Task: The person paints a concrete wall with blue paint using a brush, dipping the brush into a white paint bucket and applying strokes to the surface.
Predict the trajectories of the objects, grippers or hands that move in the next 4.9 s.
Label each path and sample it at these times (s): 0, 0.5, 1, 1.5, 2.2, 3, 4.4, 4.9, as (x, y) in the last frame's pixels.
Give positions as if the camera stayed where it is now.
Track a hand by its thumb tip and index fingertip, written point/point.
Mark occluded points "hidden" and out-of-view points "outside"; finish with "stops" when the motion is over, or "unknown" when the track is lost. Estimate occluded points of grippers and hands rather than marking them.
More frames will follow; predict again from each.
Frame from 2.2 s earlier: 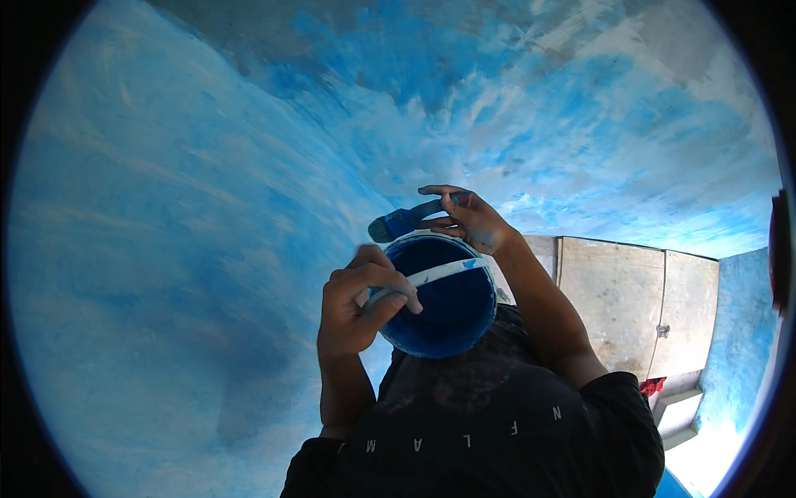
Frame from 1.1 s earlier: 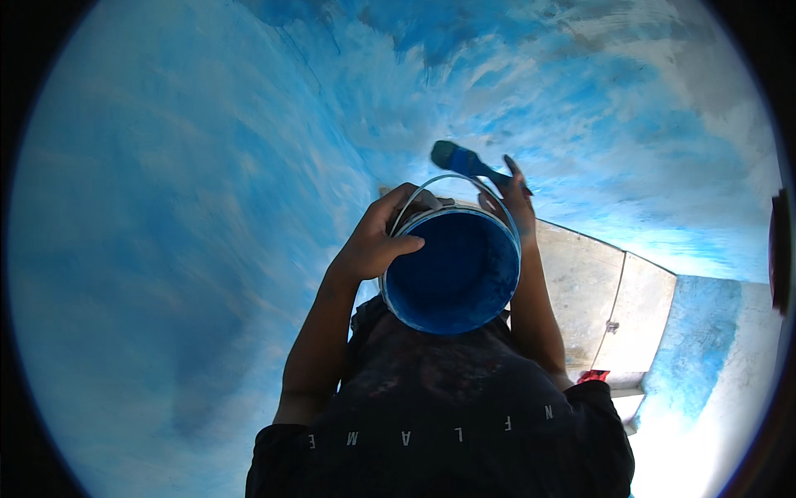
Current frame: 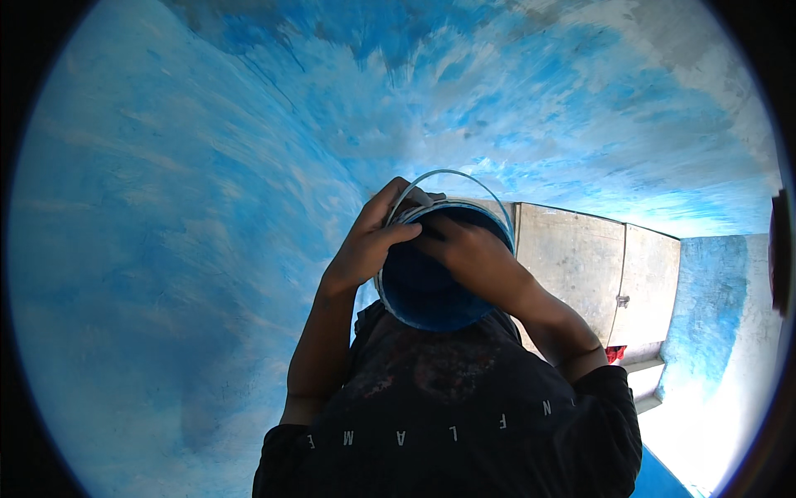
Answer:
white paint bucket: (443, 266) (438, 262) (431, 259) (443, 261) (433, 265) (442, 268) (645, 415) (587, 469)
blue paintbrush: (429, 229) (432, 242) (463, 231) (482, 225) (437, 256) (453, 250) hidden hidden
left hand: (420, 228)/(427, 206) (414, 227)/(417, 206) (412, 211)/(407, 203) (428, 213)/(423, 204) (424, 218)/(416, 205) (410, 204)/(408, 212) unknown
right hand: (441, 252)/(422, 239) (448, 260)/(427, 255) (470, 245)/(450, 227) (488, 237)/(483, 211) (436, 273)/(436, 255) (451, 259)/(454, 252) unknown

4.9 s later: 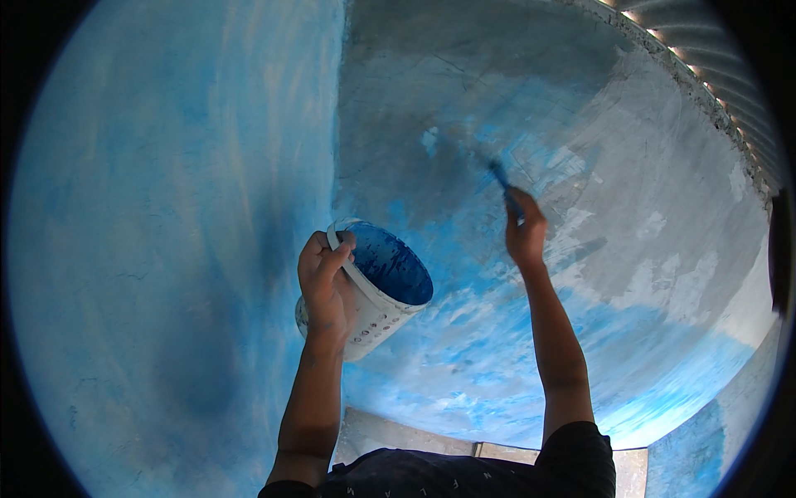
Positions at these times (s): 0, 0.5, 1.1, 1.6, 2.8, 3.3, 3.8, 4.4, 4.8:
white paint bucket: (372, 289) (381, 287) (375, 280) (387, 280) (385, 276) (383, 278) stops
blue paintbrush: (506, 188) (454, 152) (456, 189) (513, 177) (537, 117) (450, 189) (416, 209) (438, 237) (551, 135)
right hand: (509, 202)/(510, 190) (461, 170)/(453, 158) (464, 206)/(457, 191) (515, 194)/(514, 182) (545, 125)/(548, 119) (454, 193)/(448, 183) (424, 205)/(416, 200) (443, 255)/(433, 246) (554, 152)/(551, 140)

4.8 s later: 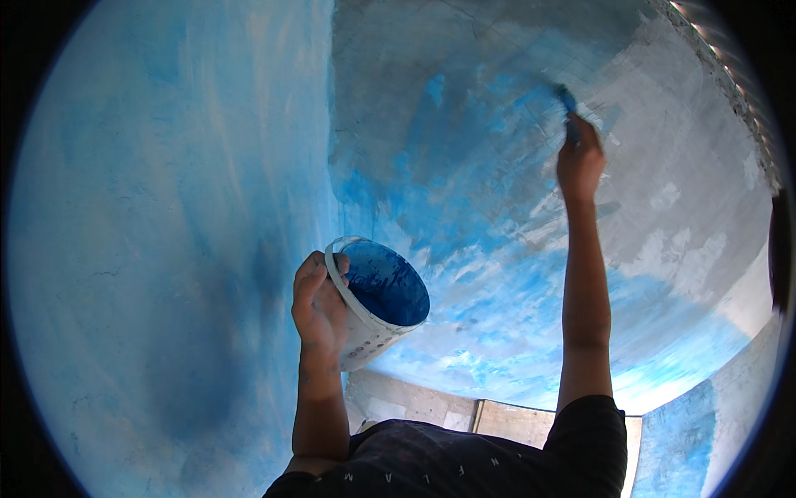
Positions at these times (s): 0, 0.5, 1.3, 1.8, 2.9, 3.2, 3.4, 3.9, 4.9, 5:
white paint bucket: (372, 301) (377, 304) (379, 301) (379, 300) (383, 298) (385, 295) stops
blue paintbrush: (570, 110) (587, 139) (601, 115) (570, 127) (456, 239) (523, 160) (496, 212) (523, 221) (468, 209) (440, 209)
left hand: (315, 266)/(324, 279) (315, 260)/(334, 271) (309, 253)/(335, 260) (307, 253)/(335, 263) (306, 248)/(329, 269) (305, 252)/(325, 274) (309, 260)/(330, 280) (324, 274)/(344, 293) (325, 288)/(345, 302) (327, 286)/(346, 300)
right hand: (573, 129)/(570, 116) (601, 147)/(597, 139) (603, 133)/(601, 118) (581, 140)/(576, 127) (461, 263)/(451, 254) (522, 186)/(524, 173) (491, 239)/(489, 228) (515, 247)/(510, 237) (472, 226)/(469, 216) (447, 226)/(443, 216)

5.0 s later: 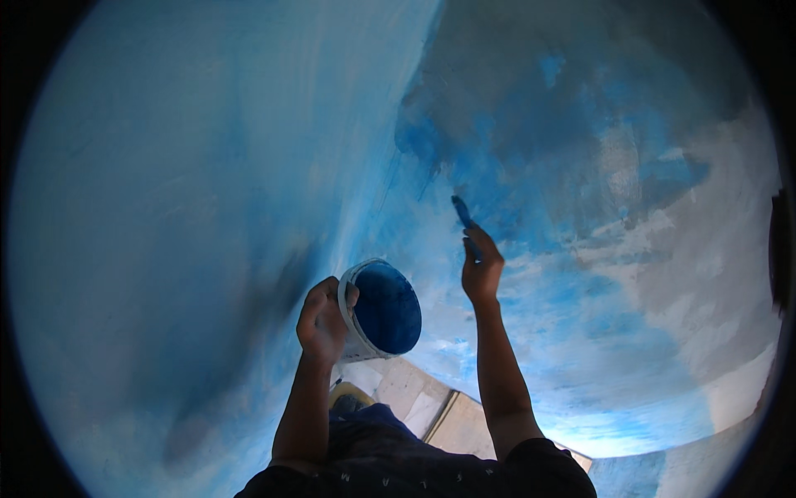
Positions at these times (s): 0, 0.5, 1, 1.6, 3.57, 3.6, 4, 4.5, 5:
white paint bucket: (376, 310) (364, 311) (366, 314) (368, 306) (389, 316) (389, 316) (389, 313) (413, 310) (432, 323)
blue paintbrush: (466, 222) (418, 235) (559, 104) (648, 223) (409, 342) (408, 341) (403, 334) (433, 341) (461, 349)
left hand: (318, 293)/(337, 306) (326, 307)/(357, 302) (317, 298)/(340, 307) (315, 269)/(336, 282) (378, 288)/(372, 291) (378, 288)/(372, 291) (379, 286)/(375, 291) (401, 283)/(399, 288) (415, 291)/(421, 293)
right hand: (468, 242)/(467, 231) (422, 238)/(417, 233) (556, 121)/(556, 108) (645, 243)/(653, 232) (409, 345)/(415, 344) (406, 344)/(413, 343) (396, 336)/(404, 335) (442, 348)/(447, 347) (470, 362)/(475, 360)

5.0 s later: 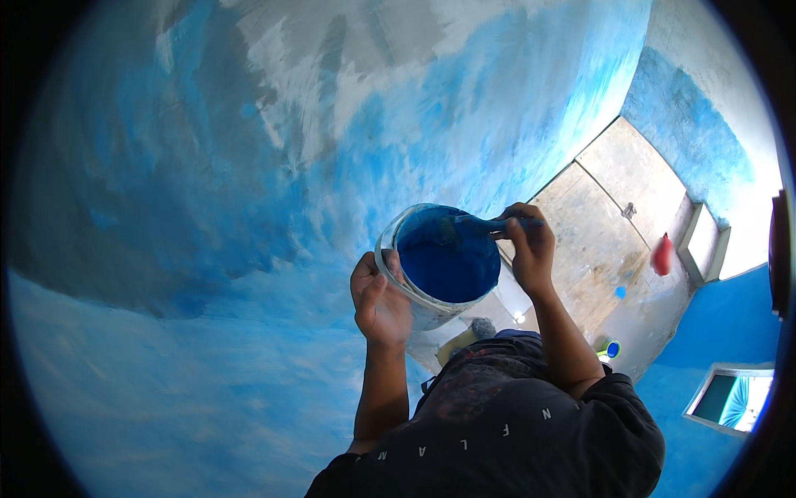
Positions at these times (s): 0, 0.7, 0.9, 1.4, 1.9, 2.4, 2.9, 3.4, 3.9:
white paint bucket: (439, 263) (480, 234) (485, 241) (409, 220) (372, 140) (313, 55) (314, 79) (325, 73) (332, 78)
blue paintbrush: (485, 227) (516, 210) (523, 204) (482, 187) outside hidden hidden hidden hidden
left hand: (379, 278)/(385, 267) (430, 236)/(441, 223) (431, 215)/(444, 194) (405, 134)/(405, 118) outside unknown
right hand: (509, 219)/(507, 210) (516, 221)/(522, 208) (534, 203)/(530, 200) (500, 205)/(501, 193) (517, 8)/outside unknown

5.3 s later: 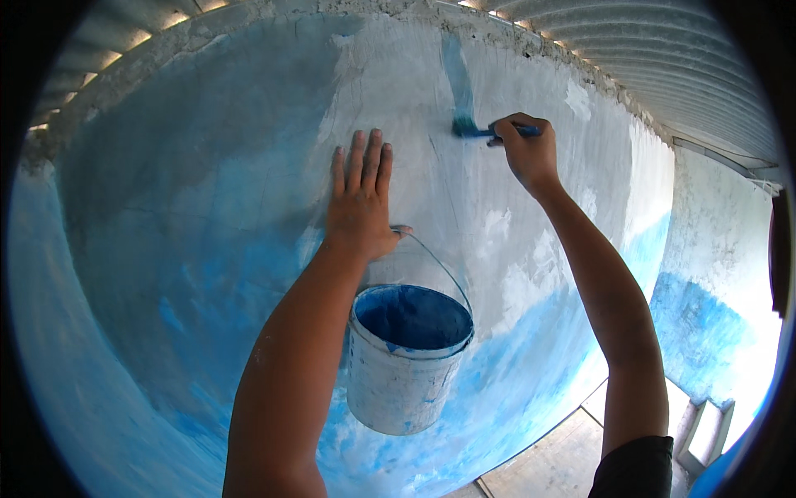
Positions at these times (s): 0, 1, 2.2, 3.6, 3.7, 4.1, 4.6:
blue paintbrush: (490, 129) (501, 195) (499, 284) (497, 294) (509, 252) (484, 388) (504, 227)
right hand: (499, 125)/(492, 126) (517, 183)/(506, 188) (509, 288)/(501, 283) (508, 277)/(506, 288) (520, 248)/(510, 250) (490, 389)/(487, 389) (515, 220)/(506, 220)

